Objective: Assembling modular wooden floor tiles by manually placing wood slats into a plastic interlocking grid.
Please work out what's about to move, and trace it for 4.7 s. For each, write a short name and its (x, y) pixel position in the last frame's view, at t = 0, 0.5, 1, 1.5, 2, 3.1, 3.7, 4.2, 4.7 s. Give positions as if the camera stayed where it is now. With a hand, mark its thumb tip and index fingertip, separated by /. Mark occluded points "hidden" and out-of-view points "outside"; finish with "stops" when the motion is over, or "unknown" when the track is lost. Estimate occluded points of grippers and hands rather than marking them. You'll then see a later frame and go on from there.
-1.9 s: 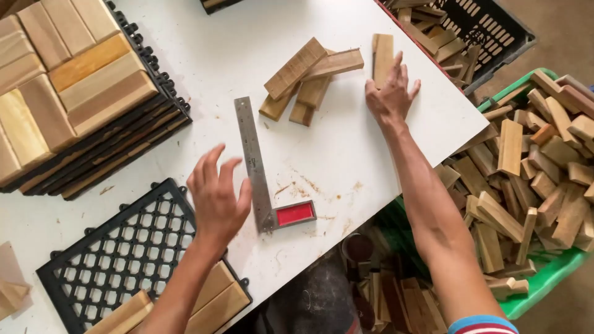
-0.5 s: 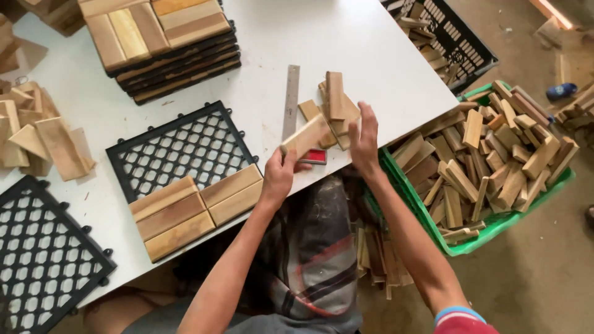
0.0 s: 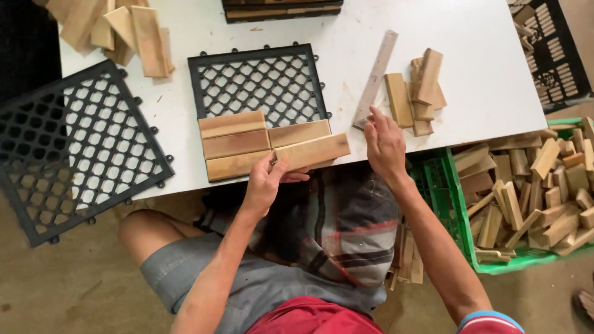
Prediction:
light wooden slat: (311, 152) (295, 103) (291, 116) stops
tan wooden slat: (428, 76) (428, 76) (428, 76) (428, 76) (428, 76) (319, 124) (292, 123) (274, 120) (128, 1)
left hand: (285, 157)/(294, 153) (274, 111)/(262, 98) (265, 117)/(270, 113) (278, 124)/(267, 108) (279, 122)/(271, 111) (296, 141)/(282, 110) (262, 116)/(255, 139) (234, 125)/(238, 132) (170, 69)/(172, 69)
right hand: (367, 126)/(370, 107) (314, 111)/(327, 85) (319, 112)/(315, 96) (320, 124)/(331, 103) (328, 133)/(331, 112) (356, 115)/(350, 106) (319, 125)/(310, 125) (294, 131)/(293, 138) (189, 90)/(184, 84)

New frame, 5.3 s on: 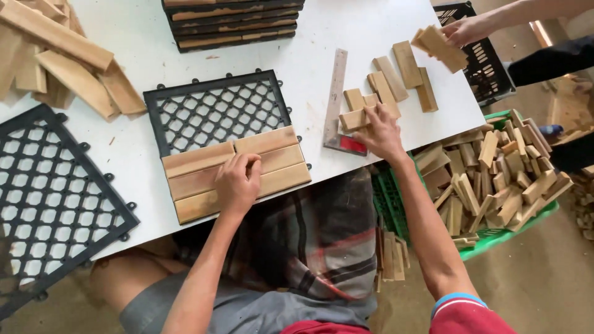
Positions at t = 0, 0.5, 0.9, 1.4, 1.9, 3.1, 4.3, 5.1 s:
light wooden slat: (362, 117) (331, 107) (240, 131) (251, 120) (254, 127) (260, 127) stops
yellowish wooden slat: (355, 100) (355, 100) (355, 100) (355, 100) (355, 100) (355, 100) (355, 99) (246, 138)
left hand: (259, 162)/(259, 160) (255, 155)/(253, 153) (223, 124)/(224, 124) (226, 132)/(212, 114) (226, 137)/(232, 129) (267, 232)/(270, 229) (253, 142)/(235, 127) (217, 134)/(227, 148)
right hand: (353, 136)/(364, 107) (326, 122)/(338, 103) (248, 143)/(242, 116) (280, 106)/(280, 99) (277, 120)/(279, 108) (296, 121)/(292, 116) (360, 108)/(354, 113) (264, 155)/(264, 127)

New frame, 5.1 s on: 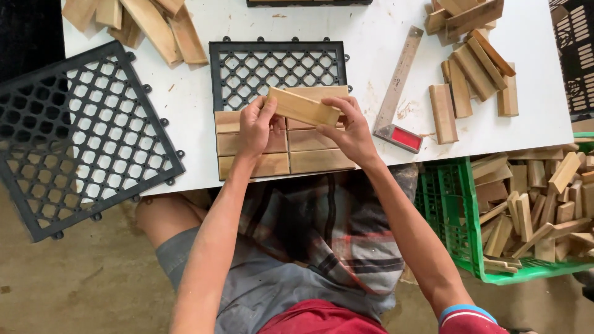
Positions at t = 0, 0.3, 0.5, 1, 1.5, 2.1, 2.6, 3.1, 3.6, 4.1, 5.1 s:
yellowish wooden slat: (303, 107) (301, 104) (284, 98) (244, 101) (244, 106) (257, 103) (250, 108) stops
pinkish wooden slat: (443, 113) (443, 113) (443, 113) (443, 113) (443, 113) (443, 113) (443, 113) (443, 113) (440, 110) (315, 92) (286, 140)
left hand: (274, 97)/(281, 114) (269, 94)/(277, 113) (247, 94)/(252, 111) (212, 106)/(204, 98) (220, 113)/(212, 93) (255, 119)/(242, 95) (287, 129)/(276, 102) (271, 135)/(246, 105) (271, 142)/(243, 111) (268, 114)/(249, 104) (255, 124)/(252, 126)
right hand: (316, 129)/(322, 99) (323, 119)/(330, 95) (305, 117)/(314, 86) (272, 109)/(269, 86) (262, 125)/(264, 99) (271, 141)/(279, 107) (286, 140)/(295, 108) (320, 137)/(335, 106) (430, 128)/(452, 118) (329, 115)/(335, 92) (314, 123)/(304, 124)

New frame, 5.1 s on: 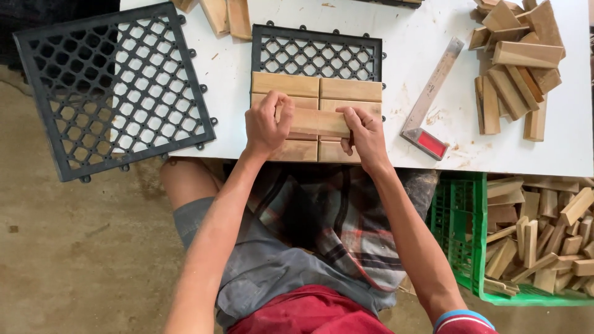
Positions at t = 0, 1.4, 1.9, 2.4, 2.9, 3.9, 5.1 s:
pinkish wooden slat: (317, 122) (290, 63) (279, 69) stops
tan wooden slat: (489, 106) (489, 106) (489, 106) (489, 106) (489, 106) (426, 130) (380, 93)
left hand: (292, 101)/(287, 104) (293, 76)/(289, 52) (285, 117)/(270, 88) (294, 163)/(275, 131) (298, 150)/(273, 138) (395, 116)/(381, 107) (349, 94)/(343, 85)
right hand: (349, 109)/(337, 110) (301, 81)/(306, 52) (293, 94)/(294, 66) (298, 102)/(304, 74) (387, 102)/(402, 79) (447, 120)/(432, 142) (413, 99)/(413, 87)

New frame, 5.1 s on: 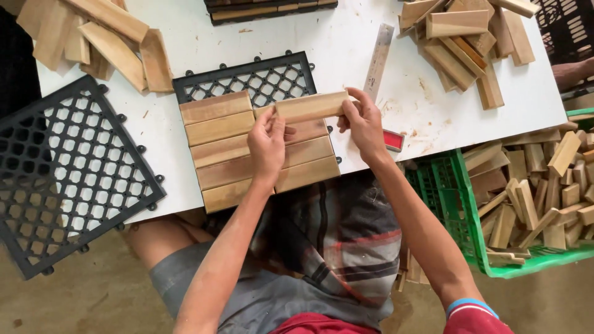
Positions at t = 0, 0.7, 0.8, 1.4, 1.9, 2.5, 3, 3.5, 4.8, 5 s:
tan wooden slat: (311, 107) (279, 89) (282, 91) (285, 93) (283, 92) (278, 87) (273, 89) (248, 94) stops
left hand: (279, 117)/(275, 108) (258, 112)/(257, 99) (260, 115)/(260, 96) (271, 118)/(266, 95) (281, 120)/(280, 109) (283, 121)/(277, 100) (283, 122)/(277, 102) (282, 122)/(277, 103) (253, 114)/(249, 93) (253, 115)/(249, 92)
right hand: (347, 102)/(345, 90) (316, 92)/(312, 82) (323, 96)/(314, 90) (316, 98)/(319, 79) (332, 102)/(314, 100) (320, 98)/(310, 97) (319, 93)/(316, 97) (330, 86)/(326, 98) (388, 75)/(412, 47) (419, 82)/(471, 43)

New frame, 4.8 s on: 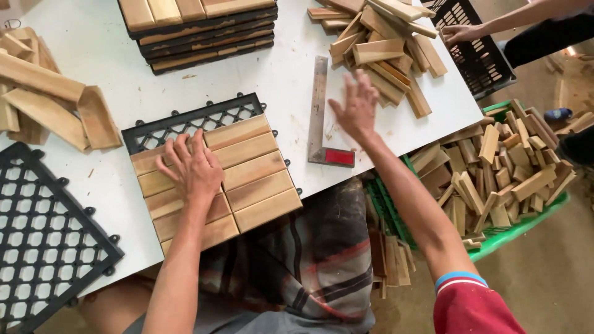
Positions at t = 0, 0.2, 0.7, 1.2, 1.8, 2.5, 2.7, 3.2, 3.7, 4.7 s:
orange wooden slat: hidden hidden hidden (370, 102) (378, 97) (220, 121) (218, 116) (228, 116) stops
light wooden slat: hidden hidden (361, 107) (340, 125) (340, 125) (340, 125) (340, 125) (340, 125) (324, 118) (135, 146)
left hand: (206, 152)/(199, 132) (207, 153)/(199, 132) (206, 153)/(200, 134) (206, 154)/(199, 135) (207, 155)/(200, 135) (203, 155)/(195, 133) (202, 155)/(193, 132) (203, 153)/(200, 131) (203, 154)/(199, 135) (134, 172)/(124, 153)
right hand: (328, 98)/(344, 72) (357, 100)/(393, 63) (360, 105)/(375, 105) (374, 110)/(380, 102) (381, 114)/(386, 106) (221, 121)/(219, 110) (222, 118)/(218, 105) (298, 108)/(296, 94) (313, 131)/(325, 108) (168, 137)/(158, 137)

